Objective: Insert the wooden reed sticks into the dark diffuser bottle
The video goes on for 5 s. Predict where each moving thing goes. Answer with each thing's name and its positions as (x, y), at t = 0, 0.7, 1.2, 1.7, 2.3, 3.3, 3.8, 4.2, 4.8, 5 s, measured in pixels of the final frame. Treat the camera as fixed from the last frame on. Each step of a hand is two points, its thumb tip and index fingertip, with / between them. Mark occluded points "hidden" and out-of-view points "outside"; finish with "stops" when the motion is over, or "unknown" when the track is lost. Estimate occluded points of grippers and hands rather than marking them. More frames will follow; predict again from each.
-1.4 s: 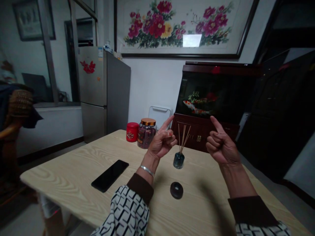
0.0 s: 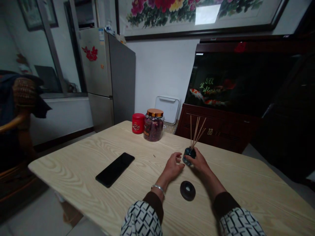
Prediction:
dark glass diffuser bottle: (189, 156) (189, 167) (188, 167) stops
round dark bottle cap: (188, 190) (188, 190) (188, 190) (188, 191) (197, 150) (192, 154) stops
bunch of wooden reed sticks: (196, 132) (239, 124) (217, 179) (222, 184) stops
left hand: (184, 165)/(182, 154) (194, 176)/(190, 161) stops
right hand: (186, 156)/(189, 148) (222, 135)/(218, 140) (223, 187)/(224, 185) (189, 200)/(184, 181) (195, 153)/(200, 147) (189, 159)/(189, 154) (191, 167)/(186, 147) (192, 169)/(191, 144) (198, 163)/(194, 145) (198, 160)/(196, 146)

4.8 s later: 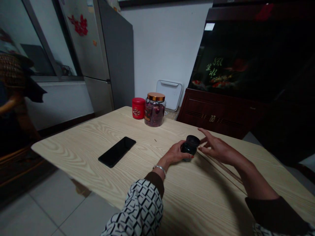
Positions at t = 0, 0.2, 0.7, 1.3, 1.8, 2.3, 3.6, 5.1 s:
dark glass diffuser bottle: (188, 149) (188, 149) (187, 149) (188, 150) (192, 155) (192, 155) hidden (189, 150)
left hand: (194, 158)/(191, 143) (193, 157)/(191, 143) (193, 157)/(192, 145) (192, 158)/(192, 145) (184, 168)/(180, 165) (211, 94)/(200, 131) unknown
right hand: (200, 147)/(197, 130) (200, 144)/(199, 131) (192, 147)/(190, 130) (190, 144)/(190, 137) (208, 164)/(210, 175) (300, 102)/(270, 141) (186, 141)/(195, 136) (190, 147)/(189, 132)

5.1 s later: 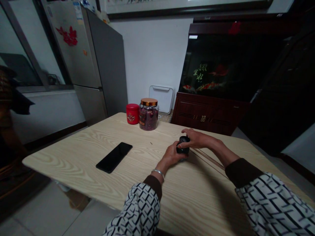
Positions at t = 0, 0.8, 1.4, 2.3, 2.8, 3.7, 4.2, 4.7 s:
round dark bottle cap: (184, 140) (195, 138) (191, 172) stops
wooden reed stick: hidden hidden (211, 163) (212, 125) (198, 127) (195, 128) stops
wooden reed stick: hidden hidden hidden hidden hidden (209, 157) (224, 126) (211, 123)
right hand: (182, 146)/(182, 133) (193, 143)/(195, 134) (204, 163)/(204, 161) (212, 126)/(212, 127) (195, 130)/(196, 131) (207, 156)/(207, 156) (221, 128)/(222, 128) (205, 126)/(208, 127)

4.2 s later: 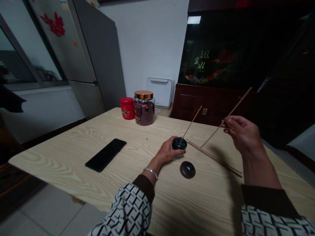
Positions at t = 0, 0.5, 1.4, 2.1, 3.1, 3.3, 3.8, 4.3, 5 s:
wooden reed stick: (226, 118) (210, 115) (194, 119) (194, 119) (194, 119) (194, 119) hidden hidden hidden
wooden reed stick: hidden hidden (208, 154) (208, 154) (213, 114) (201, 116) (198, 122) stops
wooden reed stick: hidden hidden hidden hidden hidden hidden hidden (207, 156) (225, 112)
right hand: (223, 121)/(224, 121) (204, 119)/(207, 120) (207, 154)/(206, 153) (206, 153)/(206, 153) (206, 118)/(209, 119) (194, 123)/(197, 124) (202, 146)/(203, 146) (205, 153)/(205, 154) (219, 115)/(223, 113)

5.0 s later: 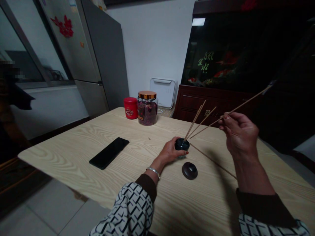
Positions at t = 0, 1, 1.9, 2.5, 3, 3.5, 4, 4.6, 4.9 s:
wooden reed stick: hidden (210, 157) (218, 139) (211, 118) hidden hidden hidden hidden hidden
wooden reed stick: hidden hidden (213, 162) (213, 162) (213, 162) (210, 159) (230, 113) (201, 116) hidden
right hand: (223, 116)/(227, 115) (207, 152)/(207, 152) (217, 134)/(216, 133) (208, 119)/(209, 118) (196, 135)/(196, 136) (209, 159)/(208, 158) (223, 119)/(224, 120) (193, 128)/(194, 129) (183, 141)/(186, 137)

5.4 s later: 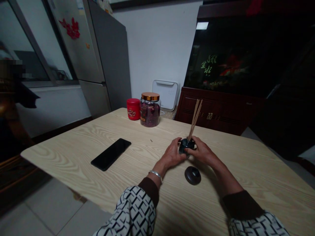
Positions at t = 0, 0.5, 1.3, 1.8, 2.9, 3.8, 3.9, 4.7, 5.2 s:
round dark bottle cap: (193, 175) (193, 175) (193, 175) (193, 175) (193, 175) (206, 147) (200, 134) (190, 140) (190, 141)
bunch of wooden reed sticks: (194, 121) (193, 116) (193, 116) (193, 116) (211, 124) (205, 154) (203, 163) stops
left hand: (187, 156)/(182, 139) (181, 149)/(180, 140) (177, 127)/(175, 90) (175, 129)/(176, 117) (191, 159)/(187, 144) stops
right hand: (187, 149)/(186, 141) (196, 145)/(196, 138) (311, 131)/(292, 83) (224, 131)/(217, 122) (219, 137)/(221, 143) (198, 153)/(198, 141) (196, 139)/(200, 130) (184, 144)/(189, 136) (190, 144)/(194, 129)

